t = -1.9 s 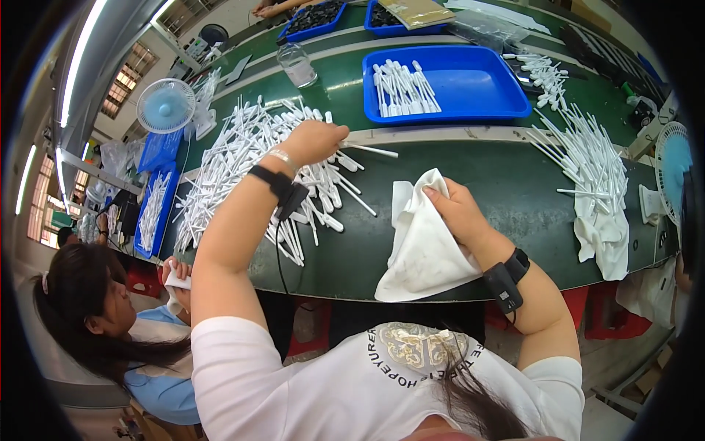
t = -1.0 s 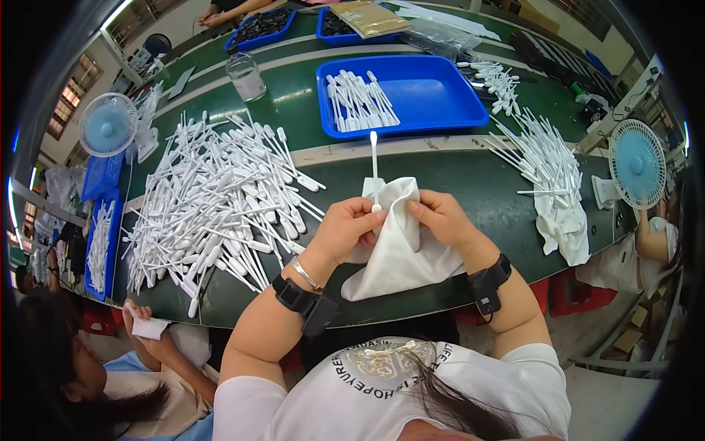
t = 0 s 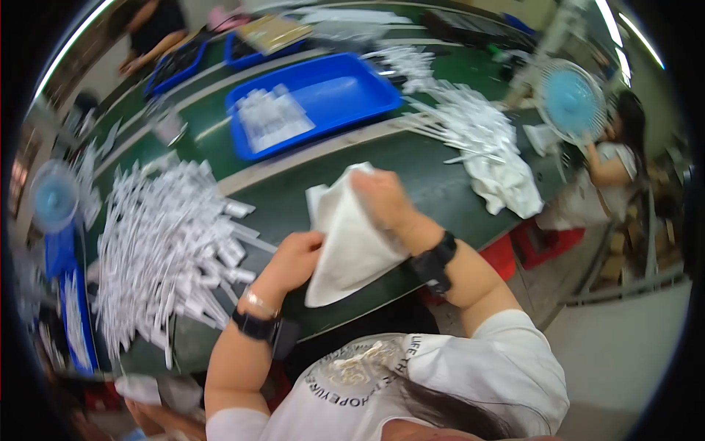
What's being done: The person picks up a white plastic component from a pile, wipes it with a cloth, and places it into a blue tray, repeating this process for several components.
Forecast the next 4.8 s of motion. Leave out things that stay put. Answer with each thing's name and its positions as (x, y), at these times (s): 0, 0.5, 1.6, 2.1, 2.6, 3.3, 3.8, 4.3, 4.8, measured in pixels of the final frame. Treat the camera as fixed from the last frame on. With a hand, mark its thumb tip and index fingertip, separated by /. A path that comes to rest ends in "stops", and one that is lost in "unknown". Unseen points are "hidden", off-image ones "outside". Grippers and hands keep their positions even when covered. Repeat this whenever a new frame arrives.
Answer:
white wiping cloth: (350, 237) (323, 279) (337, 271) (336, 271) (334, 272) (334, 273) (336, 261) (331, 253) (326, 262)
white plastic stick component: (296, 186) (300, 186) (263, 218) (264, 183) (233, 117) hidden hidden hidden hidden
white plastic stick component: hidden hidden hidden hidden hidden (215, 179) (278, 195) (307, 195) (274, 165)
left hand: (329, 251)/(336, 245) (305, 241)/(292, 215) (260, 214)/(273, 212) (254, 173)/(260, 178) (229, 116)/(224, 131) (198, 179)/(198, 174) (285, 221)/(282, 223) (317, 230)/(315, 231) (309, 200)/(314, 200)
right hand: (351, 177)/(345, 189) (301, 226)/(302, 221) (322, 232)/(317, 229) (317, 234)/(317, 237) (316, 236)/(320, 240) (313, 232)/(314, 238) (326, 215)/(327, 214) (323, 211)/(320, 213) (307, 225)/(314, 224)

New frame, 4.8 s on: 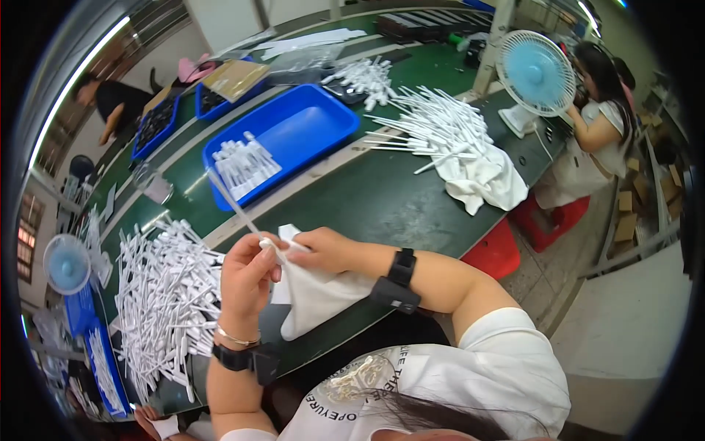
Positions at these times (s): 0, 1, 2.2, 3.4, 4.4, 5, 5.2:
white wiping cloth: (317, 289) (307, 292) (313, 290) (318, 279) (312, 268) (320, 288) (320, 261)
white plastic stick component: hidden hidden (259, 221) (310, 212) (297, 208) (313, 213) (314, 213)
left hand: (279, 240)/(285, 239) (317, 155)/(318, 156) (239, 240)/(237, 232) (308, 265)/(310, 264) (304, 259)/(304, 259) (315, 263)/(327, 262) (315, 266)/(330, 263)
right hand: (293, 258)/(302, 255) (287, 258)/(297, 254) (290, 257)/(297, 254) (306, 243)/(298, 237) (311, 239)/(308, 239) (309, 233)/(301, 237) (321, 210)/(308, 218)

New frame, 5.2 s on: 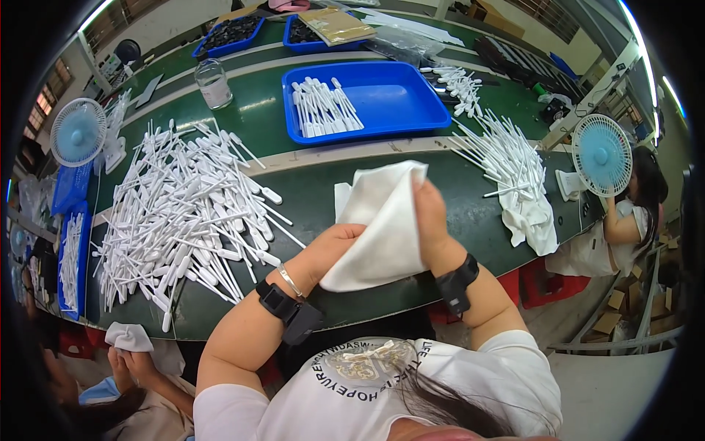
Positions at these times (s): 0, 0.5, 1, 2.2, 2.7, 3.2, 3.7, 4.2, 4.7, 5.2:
white wiping cloth: (380, 229) (368, 255) (364, 267) (370, 268) (364, 261) (362, 263) (362, 257) (367, 264) (382, 232) (374, 239)
white plastic stick component: (388, 182) (392, 183) (324, 195) (365, 223) (326, 75) (314, 92) hidden hidden hidden hidden
white plastic stick component: (246, 149) (246, 149) (246, 149) (246, 149) (245, 149) (245, 149) (245, 149) (263, 140) (370, 170) (393, 182)
left hand: (372, 232)/(385, 236) (362, 225)/(363, 211) (334, 199)/(340, 199) (361, 220)/(367, 216) (315, 65)/(322, 68) (312, 86)/(320, 81) (232, 139)/(239, 137) (237, 143)/(237, 143) (350, 208)/(356, 210) (368, 234)/(370, 232)
right hand: (404, 181)/(384, 184) (369, 209)/(359, 205) (357, 233)/(362, 227) (366, 205)/(357, 218) (361, 208)/(354, 220) (358, 212)/(354, 223) (360, 207)/(352, 216) (360, 213)/(355, 220) (391, 181)/(376, 188) (376, 204)/(368, 200)

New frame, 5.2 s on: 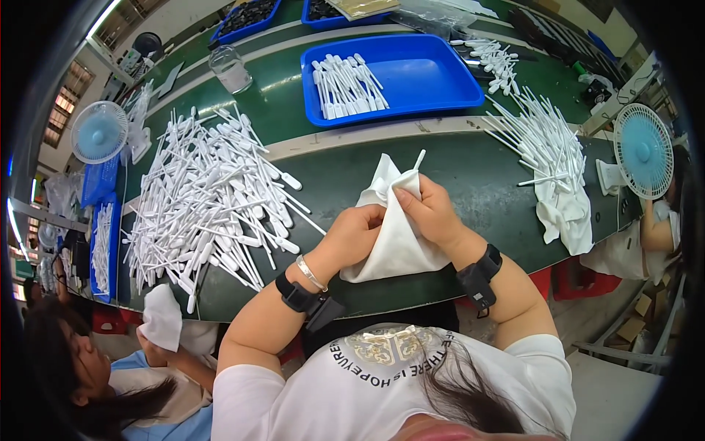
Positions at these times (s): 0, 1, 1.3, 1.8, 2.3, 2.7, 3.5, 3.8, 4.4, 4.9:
white wiping cloth: (394, 229) (404, 222) (401, 221) (409, 243) (385, 245) (402, 248) (390, 223) (393, 220) (390, 221) (394, 217)
white plastic stick component: (416, 169) (376, 158) (369, 163) (529, 164) (541, 173) hidden hidden hidden hidden hidden
white plastic stick component: hidden hidden hidden hidden hidden hidden (279, 176) (296, 180) (343, 176) (378, 162)
left hand: (390, 223)/(393, 220) (394, 196)/(395, 201) (385, 199)/(393, 191) (531, 152)/(526, 156) (527, 170)/(523, 168) (539, 145)/(538, 146) (266, 170)/(267, 168) (290, 182)/(298, 174) (334, 189)/(323, 186) (371, 192)/(373, 195)
right hand: (398, 192)/(390, 187) (415, 174)/(407, 174) (410, 169)/(403, 166) (388, 194)/(384, 194) (379, 208)/(385, 212) (390, 194)/(386, 196) (396, 178)/(387, 176) (402, 175)/(393, 173) (400, 176)/(391, 172) (405, 182)/(397, 175)

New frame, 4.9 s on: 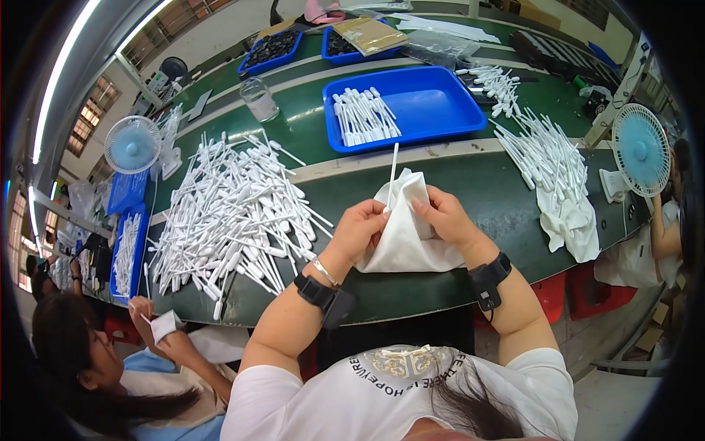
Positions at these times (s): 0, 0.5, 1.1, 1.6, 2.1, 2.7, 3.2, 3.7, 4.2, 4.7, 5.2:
white wiping cloth: (408, 232) (399, 241) (401, 256) (417, 229) (396, 263) (409, 250) (396, 271) (409, 254) (398, 264) stops
white plastic stick component: (392, 182) (410, 178) (430, 186) (420, 185) (409, 185) (353, 198) (361, 204) (405, 199) (365, 106) hidden hidden
white plastic stick component: (286, 153) (286, 153) (286, 153) (286, 153) (286, 153) (286, 153) (286, 153) (286, 153) (283, 153) (279, 152) (292, 135)
left hand: (386, 209)/(388, 212) (396, 222)/(396, 223) (404, 231)/(413, 233) (409, 240)/(417, 239) (387, 215)/(384, 198) (341, 187)/(348, 190) (360, 201)/(366, 201) (395, 215)/(409, 207) (358, 102)/(368, 99) (269, 145)/(278, 139) (273, 145)/(278, 141)
right hand: (416, 199)/(409, 194) (408, 211)/(405, 209) (416, 203)/(404, 203) (448, 179)/(430, 181) (394, 222)/(398, 212) (413, 210)/(407, 208) (397, 224)/(386, 226) (411, 194)/(400, 200) (398, 211)/(390, 215) stops

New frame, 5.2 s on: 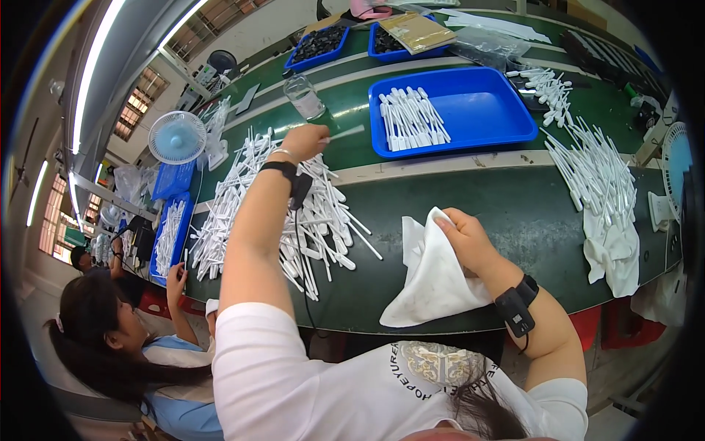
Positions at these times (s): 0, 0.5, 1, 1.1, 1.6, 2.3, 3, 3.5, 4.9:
white wiping cloth: (433, 276) (440, 256) (447, 257) (444, 257) (443, 259) (443, 270) (432, 210) (442, 243) (441, 253)
white plastic stick component: (334, 137) (389, 192) (397, 194) (399, 194) (397, 196) (541, 179) hidden hidden hidden
left hand: (319, 144)/(324, 140) (393, 213)/(410, 208) (407, 215)/(414, 222) (407, 216)/(414, 223) (407, 216)/(414, 223) (510, 201)/(510, 215) (645, 297)/(643, 301) unknown
right hand: (438, 219)/(431, 224) (463, 194)/(451, 189) (462, 211)/(464, 211) (461, 213)/(461, 214) (458, 215)/(455, 215) (454, 215)/(452, 213) (467, 222)/(461, 217) (463, 198)/(457, 196) (458, 211)/(450, 206)

